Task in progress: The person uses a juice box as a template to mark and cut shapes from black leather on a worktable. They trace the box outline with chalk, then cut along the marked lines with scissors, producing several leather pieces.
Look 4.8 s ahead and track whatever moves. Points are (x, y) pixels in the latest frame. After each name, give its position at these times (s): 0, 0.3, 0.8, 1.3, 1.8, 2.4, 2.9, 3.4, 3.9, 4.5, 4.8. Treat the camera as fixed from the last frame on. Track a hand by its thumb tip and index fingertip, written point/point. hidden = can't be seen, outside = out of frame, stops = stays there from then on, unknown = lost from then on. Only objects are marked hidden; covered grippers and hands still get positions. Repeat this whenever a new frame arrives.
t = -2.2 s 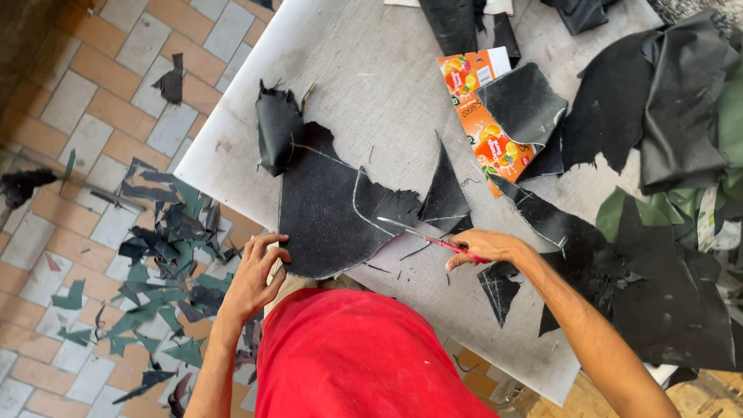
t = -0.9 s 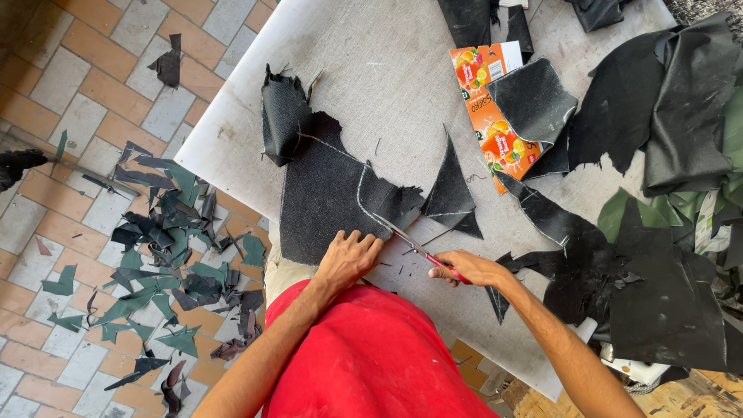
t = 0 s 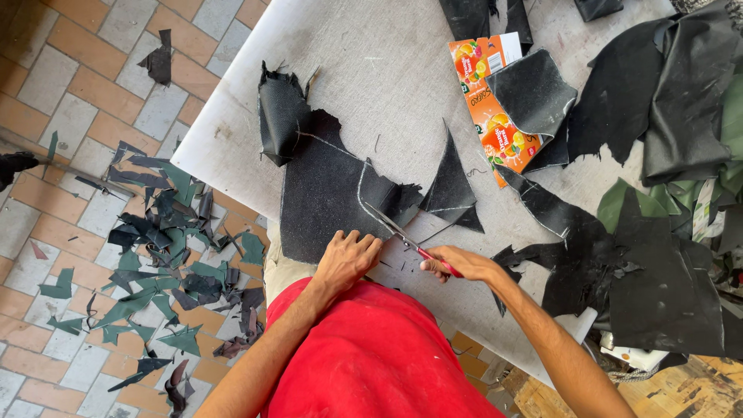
red-handled scissors: (412, 245) (410, 241) (398, 245) (376, 263) (359, 264) (349, 254) (355, 235) (410, 201) (404, 175) (384, 168) (376, 160)
black leather panel with curved notch: (323, 203) (324, 203) (322, 202) (323, 197) (323, 193) (323, 189) (325, 188) (321, 191) stops
left hand: (376, 252)/(372, 246) (376, 252)/(370, 248) (369, 255)/(362, 251) (351, 254)/(346, 249) (331, 248)/(333, 240) (319, 233)/(317, 229) (315, 233)/(313, 228) (350, 254)/(355, 238) (360, 250)/(357, 239) (356, 255)/(358, 244) (361, 258)/(361, 249)
right hand: (417, 266)/(433, 272) (415, 268)/(438, 270) (402, 274)/(421, 279) (377, 288)/(387, 305) (349, 281)/(350, 305) (338, 267)/(330, 291) (342, 247)/(336, 272) (415, 224)/(426, 230) (409, 201)/(427, 197) (390, 194)/(416, 193) (377, 185)/(402, 187)

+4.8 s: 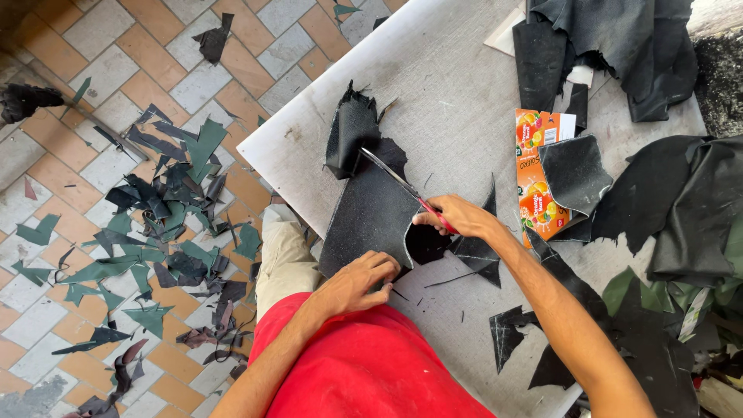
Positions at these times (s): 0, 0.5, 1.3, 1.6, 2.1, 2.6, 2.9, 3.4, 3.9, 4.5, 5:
red-handled scissors: (418, 196) (418, 196) (399, 267) (372, 251) (375, 237) (413, 269) (491, 257) (508, 261) stops
black leather panel with curved notch: (369, 218) (378, 230) (409, 251) (409, 251) (409, 251) (409, 251) (409, 251) (395, 241) (475, 376) (627, 144) (627, 144)
curled ragged leather offcut: (353, 132) (353, 132) (369, 144) (372, 142) (375, 142) (382, 137) (372, 131) (362, 120) (350, 115) (388, 173) (408, 193)
small jagged leather offcut: (427, 242) (427, 242) (427, 242) (427, 242) (427, 242) (427, 242) (427, 242) (427, 242) (427, 242) (430, 249) (415, 211)
triangular chalk-marked leather scrap: (481, 248) (481, 248) (481, 248) (481, 248) (481, 248) (481, 248) (481, 248) (481, 248) (481, 248) (481, 248) (487, 231)
left hand: (389, 289)/(390, 279) (401, 300)/(404, 289) (355, 204)/(372, 187) (359, 199)/(371, 192) (360, 196)/(375, 187) (377, 142)/(379, 132) (381, 164)/(403, 175) (358, 146)/(381, 156) (340, 127)/(342, 133) (408, 248)/(438, 223) (414, 177)/(422, 179)
right hand: (415, 220)/(435, 227) (419, 224)/(448, 221) (405, 309)/(390, 317) (362, 275)/(344, 294) (350, 256)/(348, 277) (386, 288)/(381, 300) (454, 264)/(462, 271) (393, 242)/(425, 235) (461, 353)/(463, 363) (462, 252)/(483, 245) (439, 239)/(470, 238)

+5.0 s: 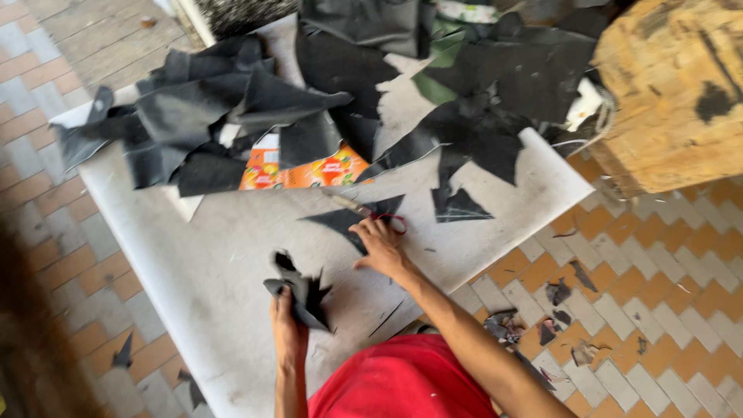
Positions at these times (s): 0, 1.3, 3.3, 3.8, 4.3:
curled ragged leather offcut: (300, 295) (226, 276) hidden hidden hidden
triangular chalk-marked leather scrap: (346, 223) (298, 286) hidden hidden hidden
black leather piece with holes: (342, 72) (342, 72) (338, 72) outside (567, 136)
left hand: (285, 290)/(293, 276) (246, 291)/(197, 287) unknown
right hand: (352, 261)/(355, 233) (321, 322)/(305, 282) (355, 73)/(369, 48) outside (526, 82)/(507, 53)

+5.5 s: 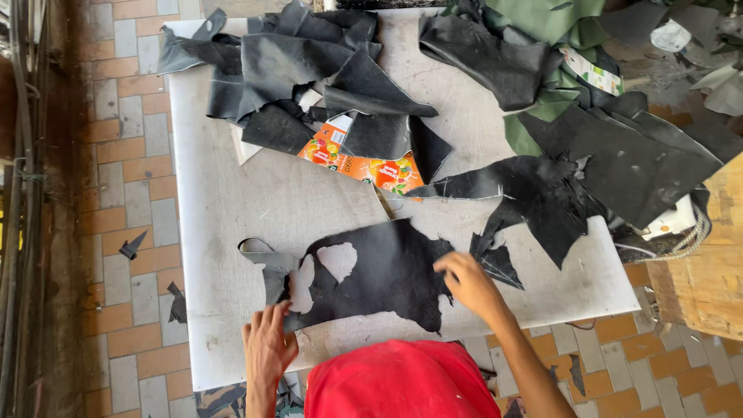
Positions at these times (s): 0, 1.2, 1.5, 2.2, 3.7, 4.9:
ragged chalk-marked leather with pointed arms: (536, 197) (536, 197) (536, 197) (528, 163) (611, 216) (574, 218)
gray-black cut leather panels: (378, 136) (378, 136) (378, 136) (378, 136) (378, 136) (396, 140)
left hand: (282, 334)/(287, 304) (280, 329)/(261, 289) (303, 318)/(274, 283) (286, 206)/(256, 189) (298, 273)/(281, 230) (292, 269)/(287, 229)
right hand: (448, 275)/(439, 271) (399, 214)/(409, 195) (438, 210)/(453, 184) (442, 220)/(462, 193) (625, 231)/(661, 220) (400, 154)/(388, 131)

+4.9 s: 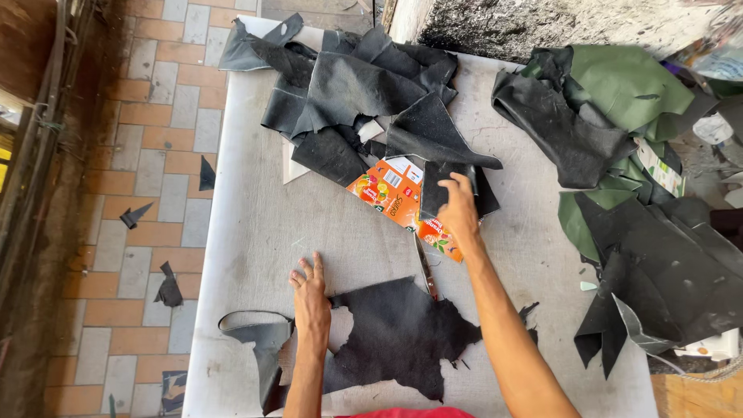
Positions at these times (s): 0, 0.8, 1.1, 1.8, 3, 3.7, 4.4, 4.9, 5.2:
red-handled scissors: (426, 273) (426, 273) (426, 273) (426, 273) (426, 273) (458, 271) (481, 271) stops
black leather panel with curved notch: (435, 132) (435, 132) (435, 132) (428, 140) (400, 327) (393, 315) (394, 321) (385, 320) (386, 325)
black leather piece with holes: (389, 334) (389, 334) (392, 335) (388, 337) (323, 365) (323, 365) (323, 365) (338, 360) (324, 319)
gray-black cut leather panels: (447, 189) (532, 241) (561, 259) stops
left hand: (308, 296)/(312, 253) (314, 291)/(313, 248) (321, 294)/(316, 250) (326, 298)/(321, 256) (396, 365)/(396, 332) (400, 352)/(393, 312) (361, 344)/(388, 328) (316, 348)/(328, 325) (341, 371)/(345, 349)
right hand: (447, 204)/(442, 179) (577, 227)/(579, 211) (508, 203)/(535, 176) (444, 169)/(465, 152) (444, 309)/(443, 297) (452, 234)/(469, 224) (415, 370)/(416, 339) (376, 356)/(384, 309) (385, 347)/(378, 314)

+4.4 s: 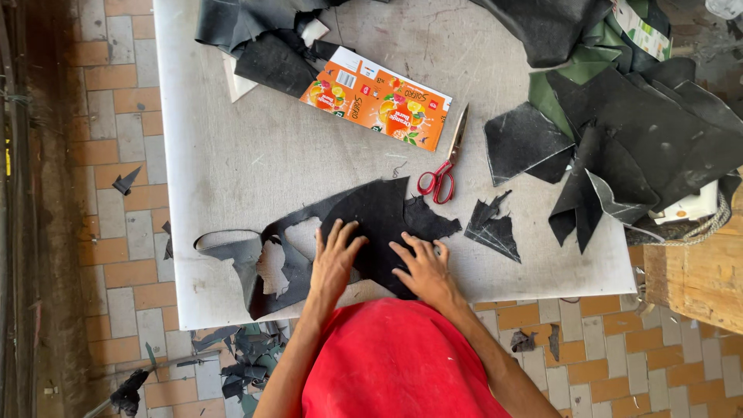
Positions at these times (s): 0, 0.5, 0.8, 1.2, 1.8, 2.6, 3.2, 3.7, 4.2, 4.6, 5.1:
black leather panel with curved notch: (371, 230) (361, 229) (362, 234) (360, 239) (360, 238) (443, 108) (523, 41) outside hidden outside (509, 268)
black leather piece with holes: (293, 267) (314, 265) (296, 230) (307, 224) (303, 228) (324, 213) outside outside stops
long wrinkled black leather piece: (546, 26) (546, 26) (546, 26) (546, 26) (546, 26) (546, 26) outside outside (741, 131) (391, 116) (364, 185)
left hand: (342, 254)/(366, 236) (297, 262)/(305, 239) (325, 280)/(325, 260) (315, 270)/(308, 252) (329, 280)/(293, 253) (281, 187)/(262, 170) outside (411, 163)/(400, 107) (463, 190)/(466, 176) (218, 168)/(203, 153) (210, 262)/(180, 261)
right hand: (396, 271)/(393, 243) (357, 263)/(358, 218) (364, 254)/(353, 223) (371, 256)/(377, 214) (379, 235)/(382, 214) (461, 126)/(472, 107) (551, 33)/(570, 36) outside outside outside (519, 251)/(529, 226)

